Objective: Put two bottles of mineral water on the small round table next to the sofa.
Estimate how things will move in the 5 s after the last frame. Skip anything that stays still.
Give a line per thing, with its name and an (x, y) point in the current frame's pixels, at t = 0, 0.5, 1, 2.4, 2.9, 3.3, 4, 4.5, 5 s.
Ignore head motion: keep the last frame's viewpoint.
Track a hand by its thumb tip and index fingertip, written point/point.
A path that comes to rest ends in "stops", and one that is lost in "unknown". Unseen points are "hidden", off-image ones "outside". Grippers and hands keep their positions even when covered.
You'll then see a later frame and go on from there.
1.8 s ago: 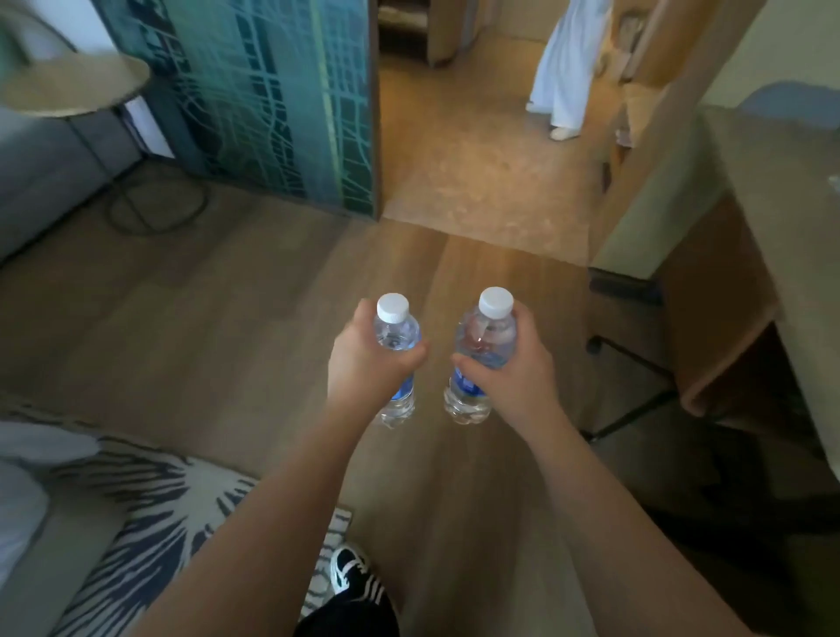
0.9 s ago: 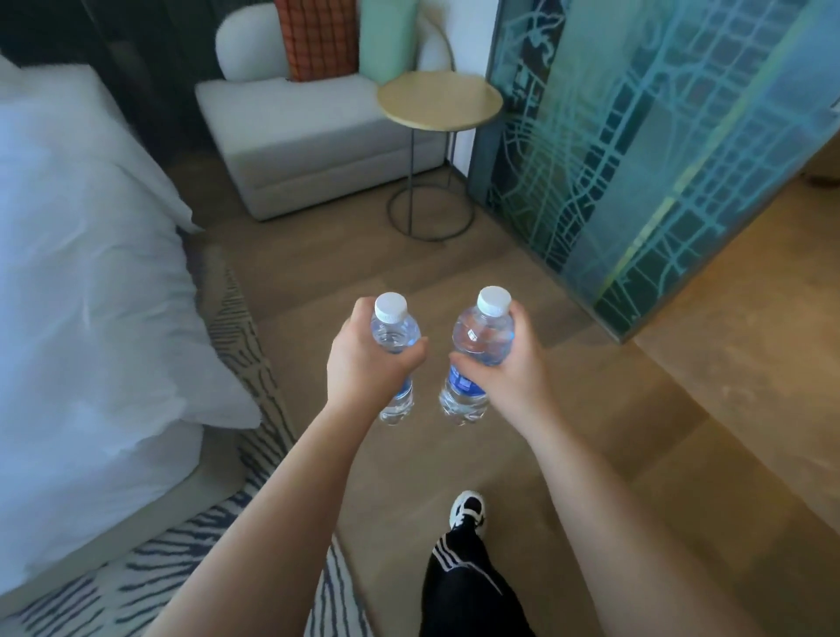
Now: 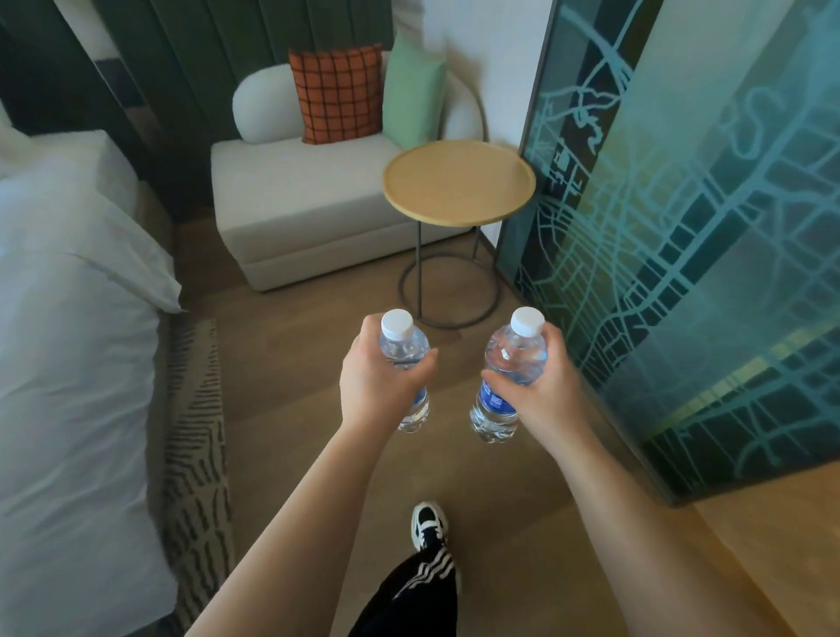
clear water bottle with blue label and white cap: (406, 369) (428, 220) (452, 150) (487, 129) stops
clear water bottle with blue label and white cap: (509, 374) (496, 219) (504, 138) (511, 133) (511, 135) (510, 133) (506, 127) stops
left hand: (433, 351)/(399, 333) (449, 184)/(426, 174) (474, 116)/(455, 109) (497, 106)/(495, 98) (497, 101)/(495, 99) (490, 103)/(491, 98) (495, 102)/(494, 98) (495, 92)/(483, 84) (501, 80)/(497, 70)
right hand: (483, 376)/(518, 327) (478, 208)/(504, 174) (492, 125)/(509, 105) (502, 118)/(516, 113) (505, 120)/(518, 116) (505, 121)/(514, 113) (497, 111)/(515, 112) (505, 94)/(523, 98) (524, 78)/(544, 86)

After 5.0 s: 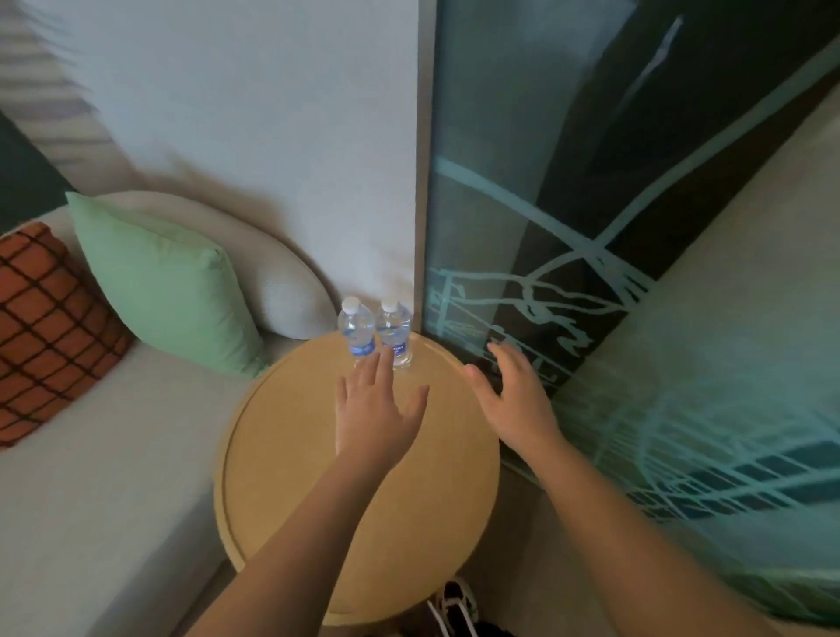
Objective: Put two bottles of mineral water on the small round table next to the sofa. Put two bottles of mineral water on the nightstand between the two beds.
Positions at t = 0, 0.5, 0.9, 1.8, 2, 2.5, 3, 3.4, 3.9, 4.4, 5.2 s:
left hand: (421, 381)/(386, 341) (559, 490)/(531, 424) outside unknown
right hand: (468, 364)/(489, 339) (596, 512)/(627, 497) outside unknown

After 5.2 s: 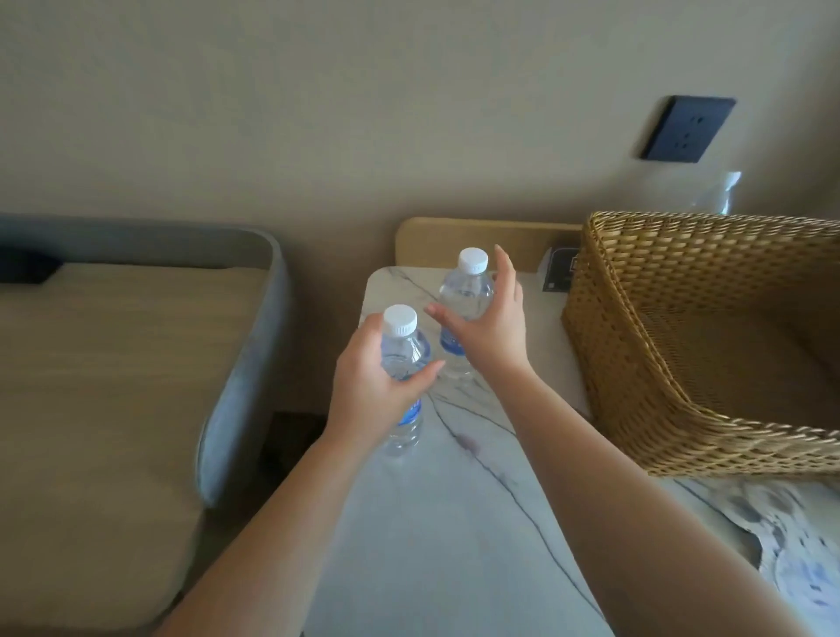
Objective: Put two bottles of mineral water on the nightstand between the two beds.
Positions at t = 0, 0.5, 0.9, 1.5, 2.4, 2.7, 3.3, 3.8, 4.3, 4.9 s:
clear water bottle with blue label and white cap: (403, 381) (399, 381) (402, 404) outside hidden hidden hidden hidden hidden hidden
clear water bottle with blue label and white cap: (463, 310) (471, 343) (496, 425) outside hidden hidden hidden hidden hidden hidden
left hand: (440, 363)/(404, 331) (435, 368)/(401, 334) (431, 405)/(399, 372) outside unknown
right hand: (424, 303)/(493, 248) (440, 336)/(476, 298) (460, 418)/(507, 388) outside unknown

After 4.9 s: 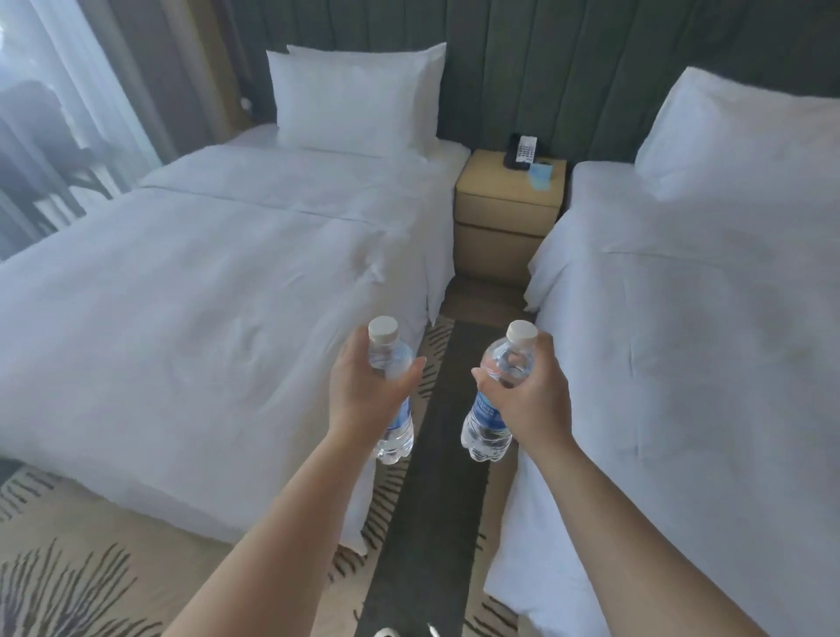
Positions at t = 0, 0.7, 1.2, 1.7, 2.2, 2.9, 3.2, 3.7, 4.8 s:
clear water bottle with blue label and white cap: (390, 390) (445, 232) (474, 169) (478, 126) (478, 104) (483, 101) (480, 113) (481, 132) (481, 131)
clear water bottle with blue label and white cap: (501, 390) (517, 243) (532, 177) (521, 133) (514, 108) (510, 94) (502, 109) (496, 131) (495, 132)
left hand: (420, 359)/(387, 352) (464, 216)/(447, 210) (490, 157)/(476, 153) (490, 117)/(479, 112) (489, 92)/(478, 94) (489, 94)/(483, 94) (486, 108)/(480, 107) (488, 127)/(485, 127) (486, 125)/(483, 122)
right hand: (471, 370)/(513, 336) (503, 227)/(535, 212) (520, 167)/(544, 156) (512, 125)/(529, 116) (505, 101)/(519, 94) (505, 88)/(515, 83) (499, 102)/(506, 102) (491, 126)/(496, 126) (493, 128)/(495, 124)

